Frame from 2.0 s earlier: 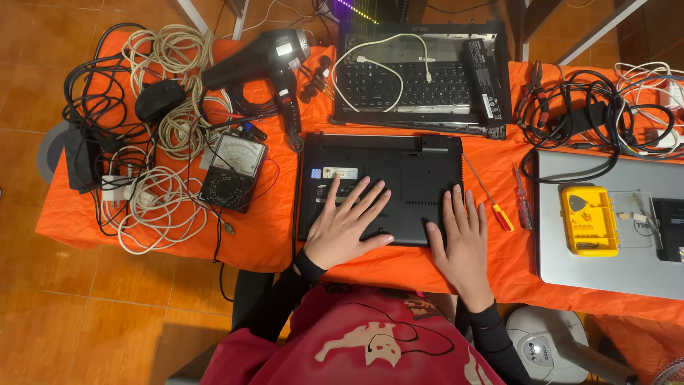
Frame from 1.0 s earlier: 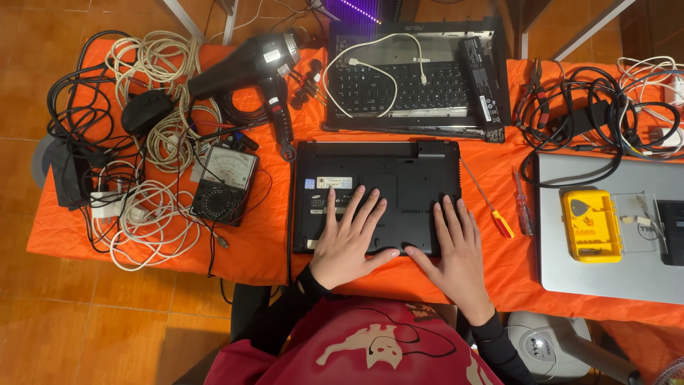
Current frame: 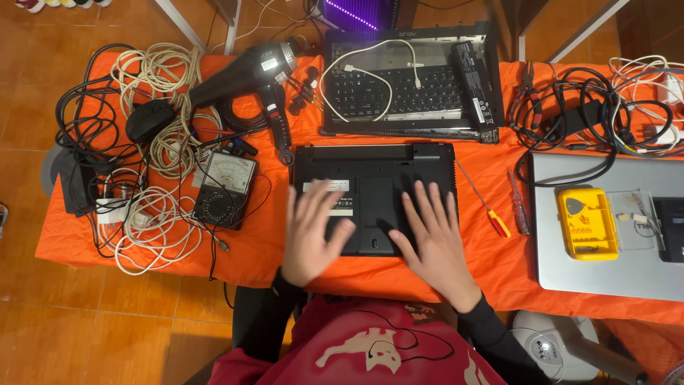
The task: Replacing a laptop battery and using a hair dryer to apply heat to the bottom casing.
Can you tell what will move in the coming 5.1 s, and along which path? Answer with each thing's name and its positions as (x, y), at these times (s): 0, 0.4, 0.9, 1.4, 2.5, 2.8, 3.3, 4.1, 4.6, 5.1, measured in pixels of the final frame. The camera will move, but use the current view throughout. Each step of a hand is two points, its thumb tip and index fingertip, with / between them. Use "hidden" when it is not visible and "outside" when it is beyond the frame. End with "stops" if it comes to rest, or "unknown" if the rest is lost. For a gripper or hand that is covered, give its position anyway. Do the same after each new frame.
black Samsung laptop: (375, 200) (376, 193) (395, 203) (392, 198) stops
long black laptop battery: (472, 86) (472, 86) (472, 86) (477, 64) (486, 46) (433, 65) (382, 124) (379, 129) (372, 130) (377, 132)
left hand: (351, 223)/(338, 192) (321, 204)/(304, 178) (335, 196)/(321, 169) (349, 115)/(349, 103) (342, 118)/(344, 105) (336, 118)/(338, 96) (333, 118)/(338, 105) (338, 129)/(337, 129) (335, 128)/(333, 133) (335, 127)/(325, 142)
right hand: (391, 233)/(406, 194) (387, 226)/(392, 189) (409, 237)/(418, 195) (474, 96)/(511, 65) (510, 78)/(497, 65) (470, 92)/(445, 80) (406, 142)/(399, 122) (404, 140)/(408, 115) (402, 149)/(401, 115) (405, 148)/(407, 120)

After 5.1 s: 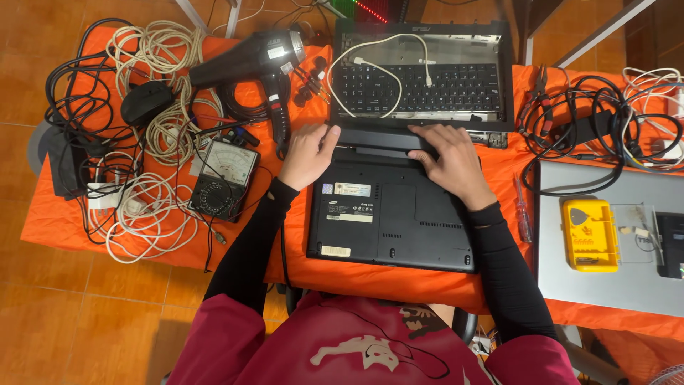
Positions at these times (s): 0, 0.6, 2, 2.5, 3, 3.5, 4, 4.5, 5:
long black laptop battery: (383, 140) (378, 144) (384, 147) (384, 149) (383, 148) (382, 150) (386, 155) stops
left hand: (337, 129)/(326, 143) (341, 131)/(333, 140) (338, 137)/(337, 138) (340, 136)/(340, 136) (340, 135)/(340, 135) (339, 138)/(337, 141) (338, 134)/(341, 147) (342, 134)/(347, 145) (344, 135)/(347, 147)
right hand: (408, 155)/(412, 127) (411, 159)/(412, 132) (411, 162)/(411, 139) (413, 158)/(413, 139) (427, 147)/(428, 140) (425, 150)/(427, 145) (429, 147)/(435, 150) stops

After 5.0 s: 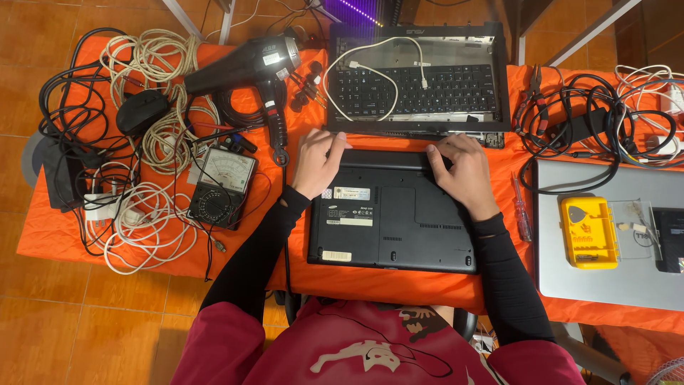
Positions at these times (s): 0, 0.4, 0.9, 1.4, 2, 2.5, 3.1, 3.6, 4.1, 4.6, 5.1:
long black laptop battery: (390, 159) (389, 160) (389, 162) (376, 168) (369, 173) stops
black hair dryer: (254, 62) (254, 62) (254, 62) (254, 62) (254, 62) (254, 62) (254, 62) (254, 62) (254, 62) (245, 73) (243, 71)
left hand: (343, 136)/(347, 148) (344, 136)/(347, 148) (354, 147)/(354, 147) (334, 144)/(349, 156) (330, 145)/(350, 160) (343, 148)/(352, 150) (352, 175)/(332, 143) (361, 177)/(346, 145) (357, 204)/(354, 170) (287, 138)/(254, 125) (266, 131)/(250, 129)
right hand: (430, 148)/(434, 152) (430, 147)/(434, 154) (420, 156)/(427, 152) (419, 161)/(423, 165) (439, 151)/(426, 160) (447, 147)/(441, 155) (484, 154)/(465, 144) (434, 171)/(431, 151) (414, 201)/(421, 164) (427, 196)/(429, 172) (428, 197)/(424, 179)

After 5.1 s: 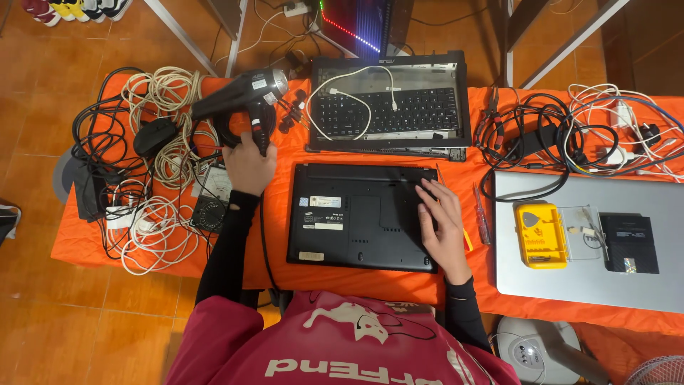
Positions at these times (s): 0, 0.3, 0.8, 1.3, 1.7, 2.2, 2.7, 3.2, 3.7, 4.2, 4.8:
black hair dryer: (250, 91) (258, 90) (392, 155) (495, 197) (473, 218) (445, 211) (445, 212) (428, 209) (431, 202) (421, 199) (427, 197)
left hand: (270, 146)/(255, 144) (290, 163)/(274, 155) (390, 245)/(368, 210) (318, 189)/(310, 166) (318, 189)/(310, 165) stops
right hand: (421, 207)/(418, 189) (400, 196)/(403, 168) (373, 189)/(373, 191) (459, 217)/(458, 220) (451, 240)/(452, 236) (430, 234)/(434, 232) (431, 235)/(433, 237) (419, 234)/(418, 229) (417, 227)/(418, 222) (411, 224)/(412, 218) (413, 220)/(414, 218)

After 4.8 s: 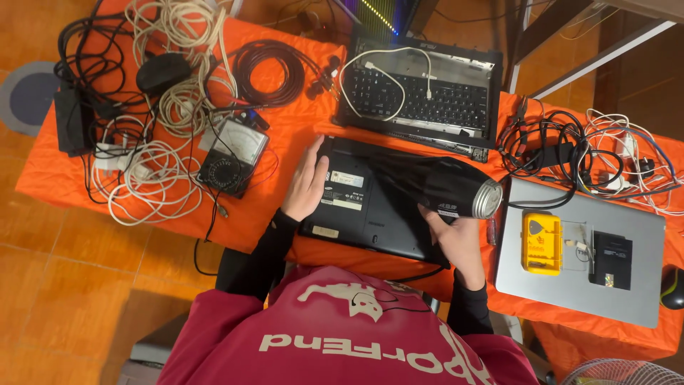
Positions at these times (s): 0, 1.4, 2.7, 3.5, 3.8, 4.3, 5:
black hair dryer: (447, 185) (436, 191) (447, 198) (439, 200) (438, 200) (437, 202) (443, 206)
right hand: (422, 206)/(424, 205) (419, 216)/(421, 204) (427, 221)/(425, 214) (422, 225)/(422, 215) stops

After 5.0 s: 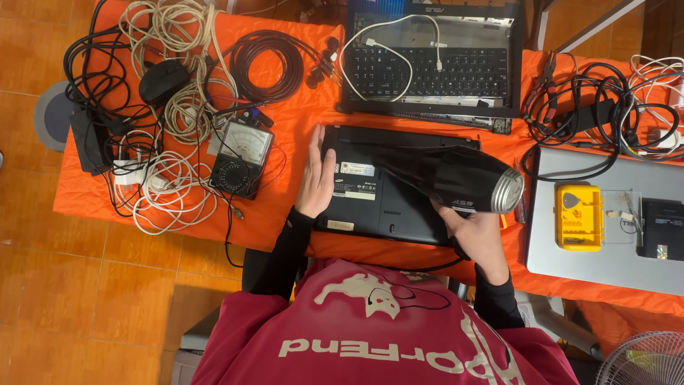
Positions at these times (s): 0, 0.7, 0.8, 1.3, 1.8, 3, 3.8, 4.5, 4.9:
black hair dryer: (461, 178) (462, 179) (459, 179) (456, 180) (450, 181) (407, 163) (413, 161) (416, 167) (476, 177)
left hand: (329, 152)/(316, 126) (329, 153)/(316, 127) (329, 152)/(316, 127) (328, 153)/(316, 128) (312, 151)/(322, 130) (304, 150)/(310, 130) (308, 152)/(322, 134) stops
right hand: (435, 202)/(437, 194) (439, 206)/(439, 198) (439, 206)/(438, 198) (437, 207)/(438, 197) (428, 209)/(429, 192) (402, 195)/(403, 178) (405, 195)/(406, 180) (409, 199)/(408, 179) (457, 203)/(462, 182)

